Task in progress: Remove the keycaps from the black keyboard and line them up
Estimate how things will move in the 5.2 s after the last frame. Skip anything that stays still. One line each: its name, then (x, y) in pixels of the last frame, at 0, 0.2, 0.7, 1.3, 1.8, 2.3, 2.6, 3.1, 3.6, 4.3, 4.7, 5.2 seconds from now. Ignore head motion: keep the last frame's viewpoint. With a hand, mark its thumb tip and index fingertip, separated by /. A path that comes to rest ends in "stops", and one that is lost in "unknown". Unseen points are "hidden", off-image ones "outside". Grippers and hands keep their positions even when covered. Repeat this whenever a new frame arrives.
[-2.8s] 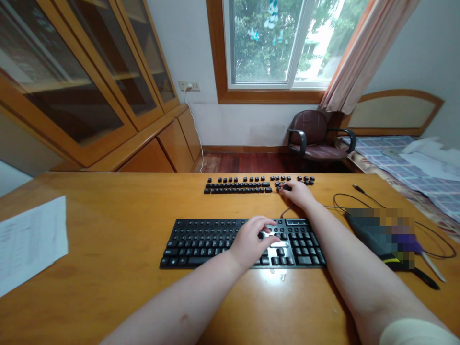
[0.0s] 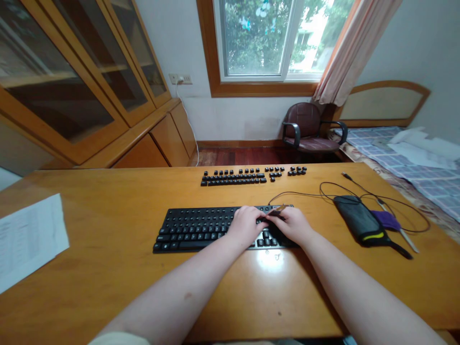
black keycap puller with metal prongs: (275, 213) (280, 210) (284, 209) (284, 205) (282, 207) (280, 210) (281, 209) (281, 207) (282, 208) (285, 214) (284, 209) (287, 177)
black keycap: hidden hidden hidden hidden hidden hidden hidden hidden hidden (273, 216) (276, 213) (281, 180)
left hand: (269, 225)/(267, 219) (267, 222)/(266, 216) (266, 223)/(265, 209) (269, 225)/(275, 220) (273, 233)/(276, 227) (270, 230)/(273, 225) (270, 229)/(273, 225) (270, 228)/(273, 224) (270, 227)/(273, 222) (272, 228)/(264, 216) stops
right hand: (269, 217)/(265, 218) (271, 215)/(268, 215) (274, 212)/(272, 217) (274, 210)/(276, 214) (273, 212)/(277, 216) (272, 214)/(272, 215) (271, 213)/(272, 214) (270, 211)/(274, 216) (272, 210)/(276, 214) (277, 218)/(271, 213) (281, 210)/(278, 204) (282, 180)/(282, 177)

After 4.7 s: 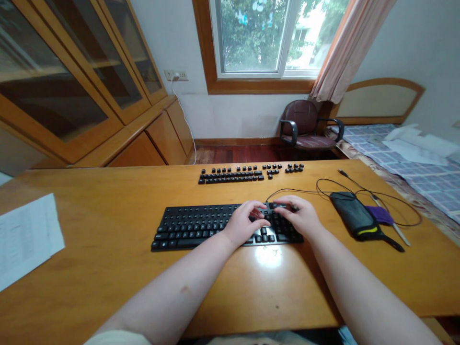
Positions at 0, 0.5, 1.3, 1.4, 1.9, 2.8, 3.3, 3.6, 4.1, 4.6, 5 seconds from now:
black keycap puller with metal prongs: (281, 206) (285, 174) (282, 174) (282, 174) (311, 177) (274, 204) (271, 213) (274, 211) (274, 210) (274, 210) (272, 214)
black keycap: (273, 210) (279, 177) stops
left hand: (269, 223)/(265, 210) (263, 214)/(265, 212) (262, 212)/(264, 211) (262, 212)/(264, 211) (267, 221)/(268, 216) (269, 225)/(266, 212) (269, 222)/(267, 216) (270, 222)/(268, 219) stops
right hand: (278, 207)/(275, 201) (279, 177)/(280, 174) (277, 178)/(278, 176) (277, 178)/(278, 176) (304, 182)/(294, 176) (271, 207)/(267, 208) (269, 219)/(264, 217) stops

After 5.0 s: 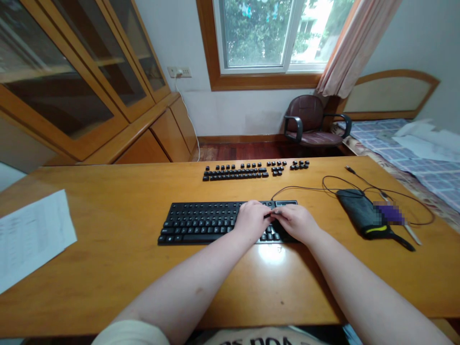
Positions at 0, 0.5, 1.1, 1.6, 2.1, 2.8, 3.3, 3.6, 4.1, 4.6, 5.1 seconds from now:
black keycap puller with metal prongs: (276, 211) (276, 211) (280, 202) (287, 207) (287, 202) (285, 208) (284, 204) (287, 199) (299, 197) (288, 209) (291, 203)
left hand: (274, 219)/(274, 217) (274, 219)/(274, 218) (274, 220)/(274, 215) (271, 214)/(271, 208) (272, 218)/(269, 207) (275, 219)/(273, 210) (275, 224)/(270, 213) (277, 221)/(275, 214) (270, 214)/(273, 202) stops
right hand: (274, 214)/(270, 215) (275, 214)/(270, 214) (275, 207)/(276, 213) (278, 211)/(274, 209) (278, 206)/(277, 211) (277, 212)/(272, 211) (275, 210)/(272, 212) (278, 205)/(278, 209) (291, 201)/(287, 201) (276, 220)/(273, 211) (280, 212)/(280, 207)

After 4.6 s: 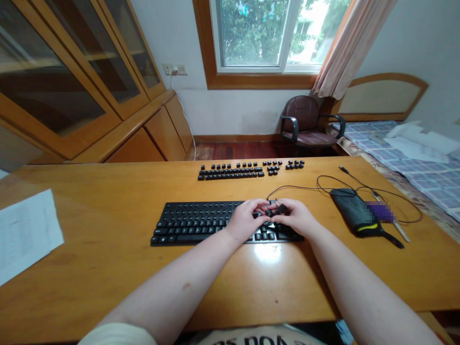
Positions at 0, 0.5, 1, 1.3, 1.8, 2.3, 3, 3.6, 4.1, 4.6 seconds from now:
black keyboard: (228, 221) (228, 221) (228, 221) (228, 221) (228, 221) (228, 221) (228, 221) (227, 223) (214, 226) (214, 226)
black keycap puller with metal prongs: (282, 208) (285, 202) (291, 169) (288, 171) (286, 172) (287, 171) (287, 171) (303, 182) (277, 200) (269, 207)
black keycap: (271, 216) (274, 209) (287, 173) (282, 174) stops
left hand: (268, 218)/(269, 205) (270, 221)/(269, 202) (276, 235)/(264, 239) (276, 237)/(264, 240) (275, 236)/(264, 239) (276, 235)/(264, 239) (276, 236)/(265, 239) (276, 231)/(271, 218) (267, 223)/(263, 213) (271, 228)/(261, 217)
right hand: (270, 219)/(268, 210) (275, 211)/(275, 206) (287, 169)/(288, 167) (283, 173)/(285, 172) (282, 174)/(282, 172) (283, 173)/(283, 173) (283, 171)/(284, 170) (297, 184)/(300, 177) (272, 209)/(272, 203) (267, 214)/(266, 214)

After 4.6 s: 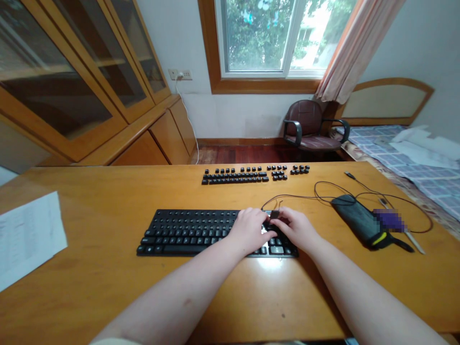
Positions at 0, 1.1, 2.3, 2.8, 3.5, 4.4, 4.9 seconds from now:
black keycap puller with metal prongs: (275, 214) (278, 217) (286, 213) (287, 209) (288, 208) (285, 209) (292, 208)
left hand: (277, 235)/(266, 224) (273, 232)/(269, 225) (272, 224)/(270, 217) (271, 226)/(271, 216) (272, 228)/(277, 222) (278, 241)/(277, 229) (278, 234)/(277, 227)
right hand: (273, 221)/(271, 220) (273, 220)/(272, 221) (280, 215)/(277, 216) (279, 212)/(276, 216) (280, 211)/(279, 217) (278, 213)/(280, 219) (284, 210)/(284, 214)

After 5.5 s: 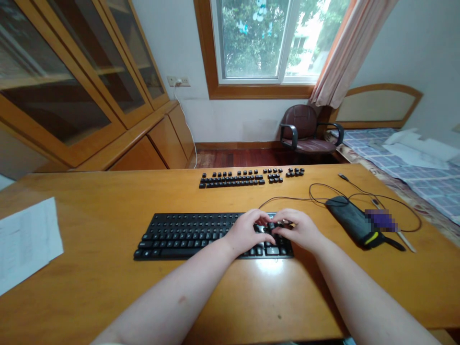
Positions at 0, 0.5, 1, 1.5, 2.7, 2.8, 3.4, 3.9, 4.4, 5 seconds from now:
black keycap puller with metal prongs: (283, 225) (299, 181) (298, 180) (296, 180) (334, 234) (330, 244) (311, 295) (308, 188) (273, 203) (271, 214)
black keycap: (272, 226) (291, 181) stops
left hand: (276, 243)/(270, 224) (274, 237)/(271, 222) (276, 236)/(272, 222) (275, 235)/(272, 222) (266, 264)/(273, 208) (266, 260)/(272, 207) (263, 260)/(265, 210) (258, 257)/(261, 208) (270, 225)/(266, 215) (270, 222)/(266, 219)
right hand: (276, 228)/(273, 223) (294, 183)/(296, 182) (293, 181)/(295, 178) (292, 179)/(292, 179) (343, 229)/(330, 222) (341, 242)/(326, 234) (313, 288)/(301, 276) (306, 195)/(301, 192) (272, 208)/(270, 206) (269, 219)/(266, 219)

